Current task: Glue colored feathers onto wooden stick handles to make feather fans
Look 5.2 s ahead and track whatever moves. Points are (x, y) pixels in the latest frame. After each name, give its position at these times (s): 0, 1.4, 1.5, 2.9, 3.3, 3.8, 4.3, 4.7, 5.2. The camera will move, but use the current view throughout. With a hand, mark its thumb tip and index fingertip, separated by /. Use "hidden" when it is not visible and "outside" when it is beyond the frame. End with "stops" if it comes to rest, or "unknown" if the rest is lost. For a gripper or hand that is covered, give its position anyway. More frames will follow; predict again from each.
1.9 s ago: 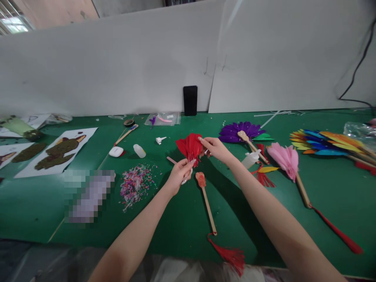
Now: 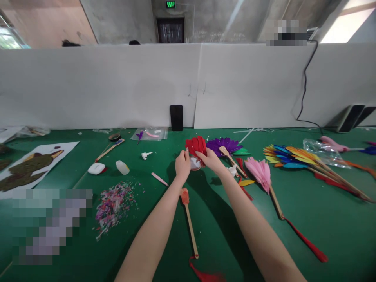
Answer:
bunch of red feathers: (196, 147) (200, 150) (202, 150) (205, 142) (197, 143) (198, 139) (202, 141) (218, 136) (229, 128)
right hand: (196, 152)/(196, 153) (200, 158)/(202, 157) (201, 158)/(204, 156) (203, 152)/(207, 148) (196, 151)/(195, 148) (201, 143)/(199, 144) (203, 142)/(202, 144) (217, 136)/(213, 141) (226, 130)/(222, 131)

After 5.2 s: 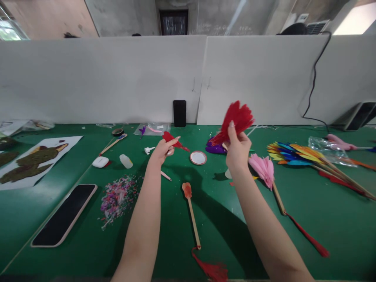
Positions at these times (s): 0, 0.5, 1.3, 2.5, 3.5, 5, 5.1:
bunch of red feathers: (235, 122) (204, 134) (200, 146) (197, 149) (193, 151) stops
left hand: (183, 139)/(177, 146) (189, 142)/(184, 151) (196, 156)/(190, 162) (190, 157)/(183, 163) (188, 158)/(179, 163) stops
right hand: (231, 124)/(227, 126) (208, 131)/(202, 138) (197, 143)/(200, 148) (194, 151)/(195, 151) (194, 143)/(196, 154) (192, 147)/(200, 153) (192, 148)/(199, 152)

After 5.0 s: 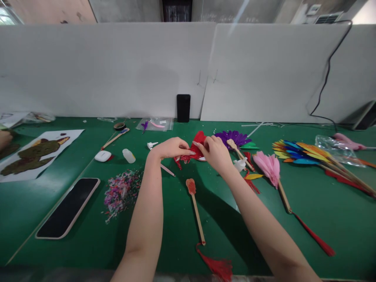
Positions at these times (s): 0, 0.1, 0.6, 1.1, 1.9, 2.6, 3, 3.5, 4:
bunch of red feathers: (198, 145) (198, 145) (195, 146) (195, 147) (197, 135) (202, 135) (203, 134) (204, 131) (205, 129)
left hand: (194, 153)/(183, 158) (194, 153)/(183, 158) (193, 153)/(185, 158) (192, 154)/(184, 158) (194, 147)/(189, 151) (193, 126)/(189, 139) (184, 121)/(184, 134) (178, 123)/(181, 132) (174, 123)/(179, 132)
right hand: (197, 143)/(205, 148) (197, 144)/(203, 148) (198, 145)/(202, 149) (201, 143)/(203, 149) (208, 134)/(201, 144) (209, 134)/(206, 137) (214, 131)/(210, 133) (213, 130)/(211, 130) (215, 128)/(213, 127)

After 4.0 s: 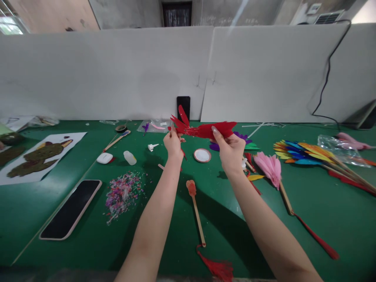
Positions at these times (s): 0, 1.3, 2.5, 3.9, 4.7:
bunch of red feathers: (204, 131) (188, 152) (188, 154) (186, 161) (183, 159)
left hand: (174, 125)/(178, 134) (196, 133)/(190, 144) (201, 140)/(198, 142) (191, 145)/(189, 155) (173, 160)/(174, 166)
right hand: (214, 130)/(212, 128) (202, 134)/(201, 144) (212, 131)/(204, 144) unknown

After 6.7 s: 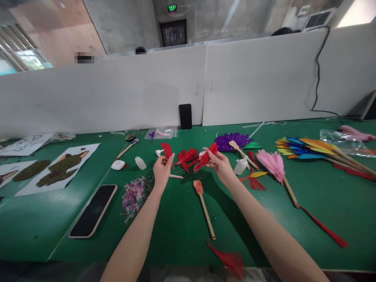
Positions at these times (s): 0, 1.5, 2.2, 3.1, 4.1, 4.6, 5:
single red feather: hidden hidden hidden (164, 154) (160, 145) (158, 149) (157, 153)
single red feather: hidden hidden (185, 147) (171, 148) (169, 146) (198, 159) (204, 158)
left hand: (173, 156)/(169, 161) (193, 165)/(188, 174) (185, 160)/(185, 160) (174, 156)/(177, 159) (165, 151)/(169, 160) (192, 164)/(192, 176) (169, 153)/(177, 163)
right hand: (209, 153)/(206, 152) (201, 156)/(198, 162) (199, 157)/(198, 166) (199, 156)/(198, 166) (186, 159)/(190, 156) (193, 156)/(198, 171) (202, 154)/(203, 168)

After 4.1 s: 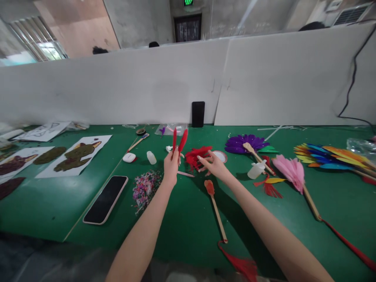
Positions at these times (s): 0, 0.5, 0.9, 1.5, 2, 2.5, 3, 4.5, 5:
single red feather: (175, 140) (173, 145) (171, 148) (193, 150) stops
single red feather: (183, 142) (213, 158) (219, 157) (222, 157) (218, 157) (217, 155) (218, 155) (227, 159) (214, 157)
single red feather: hidden hidden hidden hidden hidden hidden hidden (171, 146) (209, 161)
left hand: (179, 147)/(182, 156) (207, 163)/(205, 175) (183, 150)/(189, 160) (195, 157)/(196, 156) (208, 166)/(207, 174) (209, 165)/(206, 174) (216, 172)/(209, 181) (174, 147)/(177, 157) (207, 166)/(202, 176)
right hand: (199, 157)/(203, 155) (209, 155)/(212, 170) (218, 153)/(218, 168) (219, 154)/(217, 167) (213, 158)/(213, 166) (210, 159)/(212, 170) (213, 157)/(216, 174) (219, 155)/(215, 174) (211, 157)/(211, 173)

